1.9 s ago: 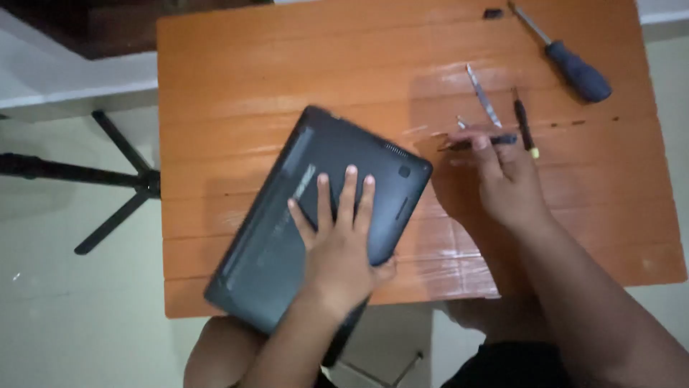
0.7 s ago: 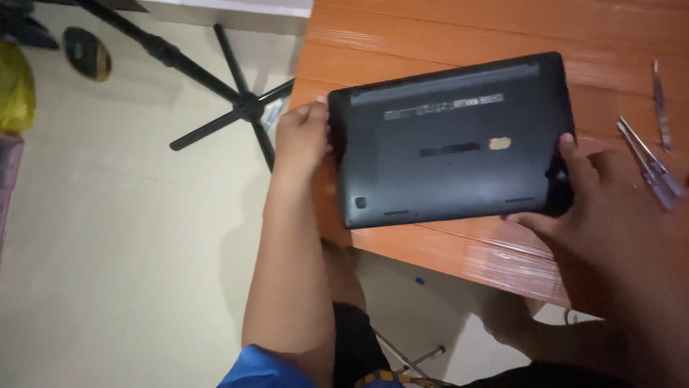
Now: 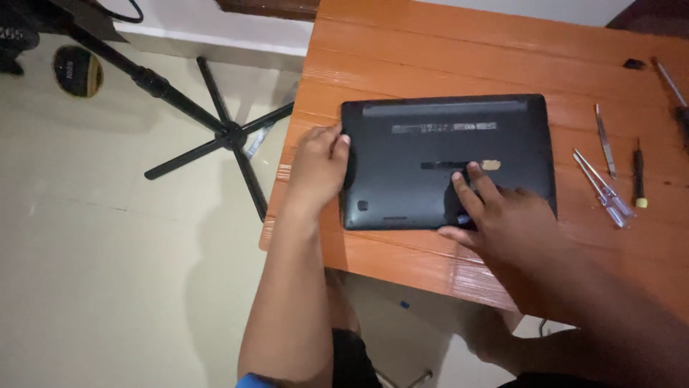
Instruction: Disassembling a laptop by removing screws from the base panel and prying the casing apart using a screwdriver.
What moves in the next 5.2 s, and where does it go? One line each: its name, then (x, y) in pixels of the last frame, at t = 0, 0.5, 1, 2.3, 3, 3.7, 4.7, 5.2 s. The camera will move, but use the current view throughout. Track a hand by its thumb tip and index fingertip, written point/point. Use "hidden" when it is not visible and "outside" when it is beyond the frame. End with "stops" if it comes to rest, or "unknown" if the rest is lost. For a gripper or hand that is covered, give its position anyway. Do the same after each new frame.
black laptop: (447, 162) (442, 157) (441, 152) (436, 117) (436, 114) (442, 118) (419, 129) (423, 129)
left hand: (345, 136)/(340, 125) (364, 235)/(343, 146) (368, 221)/(342, 147) (381, 159)/(337, 115) (378, 174)/(341, 131) (381, 171)/(334, 136) (383, 161)/(346, 143) (388, 171)/(346, 152)
right hand: (444, 234)/(459, 175) (459, 218)/(423, 197) (466, 211)/(417, 203) (487, 161)/(420, 152) (415, 192)/(431, 127) (420, 168)/(427, 130) (468, 134)/(459, 97) (461, 131)/(460, 107)

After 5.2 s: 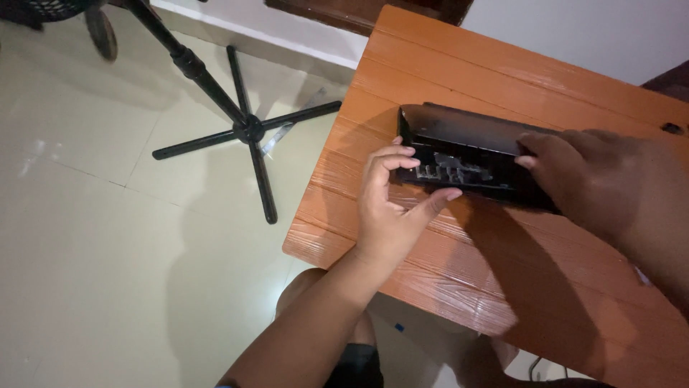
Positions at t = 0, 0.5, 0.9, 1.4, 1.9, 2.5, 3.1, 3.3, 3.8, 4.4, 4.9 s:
black laptop: (493, 156) (512, 169) (513, 183) (511, 182) (496, 179) (484, 181) (491, 182) (493, 181) (489, 181) (487, 181) (496, 175)
blue-capped precision screwdriver: hidden (555, 211) (571, 237) hidden hidden hidden hidden hidden hidden hidden hidden
left hand: (454, 193)/(414, 167) (474, 216)/(451, 198) (457, 228)/(460, 213) (474, 232)/(461, 207) (495, 233)/(497, 214) (483, 241)/(490, 240) (485, 239)/(466, 265) (488, 241)/(496, 247) (474, 245)/(491, 256) (473, 247)/(479, 249) (522, 219)/(525, 227)
right hand: (526, 164)/(528, 140) (483, 214)/(496, 186) (473, 237)/(487, 200) (534, 262)/(555, 224) (512, 247)/(541, 219) (600, 244)/(627, 207) (618, 274)/(591, 229) (590, 261)/(589, 224) (547, 269)/(592, 223) (533, 257)/(532, 227) (546, 257)/(531, 224)

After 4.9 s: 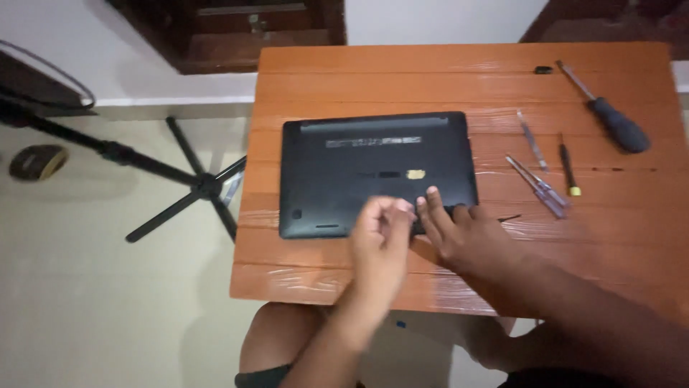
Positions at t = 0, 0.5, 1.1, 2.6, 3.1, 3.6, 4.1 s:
blue-capped precision screwdriver: hidden (561, 237) (526, 221) (512, 217) (515, 218) (506, 201) hidden
left hand: (404, 207)/(411, 213) (500, 256)/(511, 233) (499, 219)/(495, 222) (470, 229)/(469, 202) (487, 224)/(486, 217) (493, 216)/(487, 209) (495, 216)/(489, 215)
right hand: (442, 233)/(419, 208) (554, 202)/(523, 185) (497, 222)/(501, 214) (496, 214)/(493, 207) (489, 212)/(493, 207) (500, 205)/(509, 200) (496, 208)/(504, 205)

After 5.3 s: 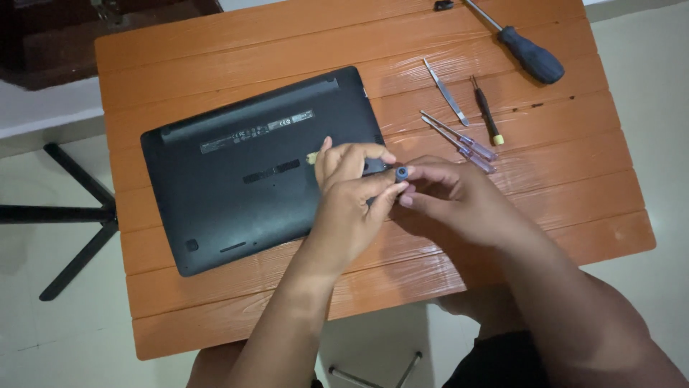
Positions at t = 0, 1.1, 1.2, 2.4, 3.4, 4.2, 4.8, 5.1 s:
blue-capped precision screwdriver: (401, 176) (411, 184) (404, 188) (410, 185) (411, 187) (442, 141) (462, 135) (451, 149)
left hand: (408, 186)/(409, 178) (417, 192)/(416, 182) (427, 196)/(415, 183) (416, 192)/(410, 183) (429, 201)/(420, 178) (407, 202)/(388, 156) (363, 226)/(380, 201) (361, 239)/(394, 198)
right hand: (398, 204)/(390, 185) (409, 189)/(409, 188) (403, 189)/(412, 193) (406, 190)/(415, 193) (408, 192)/(428, 194) (436, 162)/(438, 165) (446, 158)/(455, 139) (439, 163)/(444, 151)

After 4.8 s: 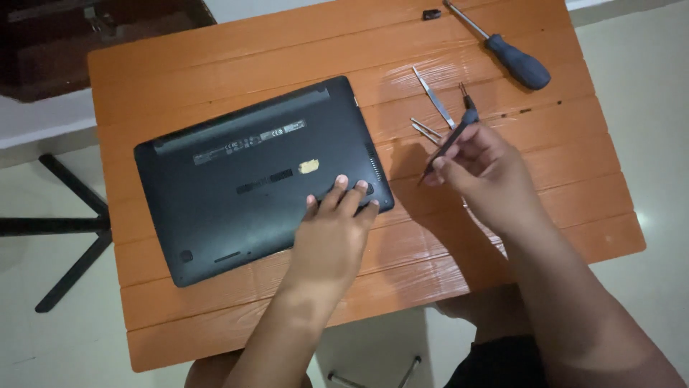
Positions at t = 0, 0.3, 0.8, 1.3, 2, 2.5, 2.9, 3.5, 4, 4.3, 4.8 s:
blue-capped precision screwdriver: (450, 141) (440, 155) (427, 166) (421, 171) (417, 172) (414, 179) stops
clear purple-handled screwdriver: (428, 136) (428, 136) (428, 136) (428, 136) (428, 136) (444, 148) (426, 193) (395, 199) (378, 207) stops
left hand: (356, 232)/(373, 207) (354, 245)/(385, 203) (352, 240)/(375, 216) (354, 239)/(376, 216) (348, 251)/(381, 209) (365, 231)/(372, 196) (379, 222)/(377, 169) (378, 219)/(378, 166) (380, 219)/(379, 166) stops
right hand: (435, 163)/(443, 145) (428, 169)/(433, 157) (423, 170)/(421, 166) (410, 176)/(409, 170) (422, 184)/(423, 175) (451, 160)/(452, 155) (440, 209)/(433, 197) (429, 214)/(416, 208) (424, 224)/(404, 217) (419, 260)/(402, 237) (412, 236)/(396, 208)

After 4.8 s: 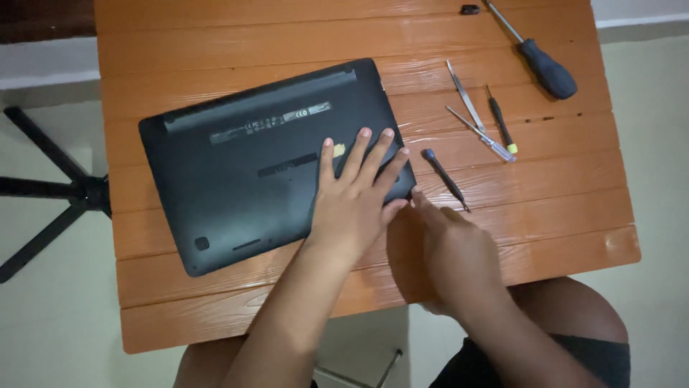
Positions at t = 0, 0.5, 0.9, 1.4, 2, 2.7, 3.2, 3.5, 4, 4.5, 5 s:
black laptop: (279, 167) (277, 168) (284, 166) (324, 261) (304, 255) (306, 247) (306, 248) (305, 250) (308, 249) (315, 246) (332, 244)
clear purple-handled screwdriver: (420, 193) (419, 190) (433, 195) (458, 183) (439, 176) (423, 172) (529, 119) (516, 118) (534, 135) stops
black screwdriver with yellow cap: (501, 122) (501, 122) (501, 122) (501, 122) (501, 122) (501, 122) (501, 122) (501, 122) (521, 105) (448, 173) (449, 176)
left hand: (405, 204)/(406, 154) (397, 195)/(383, 103) (357, 152)/(304, 70) (336, 200)/(256, 176) (403, 156)/(390, 154) (403, 160)/(391, 157) (401, 150)/(392, 151) (394, 157)/(393, 156) (400, 153)/(393, 150) (412, 238)/(393, 145) (414, 240)/(406, 146)
right hand: (434, 229)/(420, 200) (435, 218)/(430, 207) (448, 213)/(438, 203) (460, 203)/(440, 189) (455, 197)/(436, 185) (460, 215)/(450, 210) (533, 127)/(528, 132) (522, 121)/(524, 118) (530, 127)/(521, 111) (431, 179)/(420, 152) (433, 183)/(414, 151)

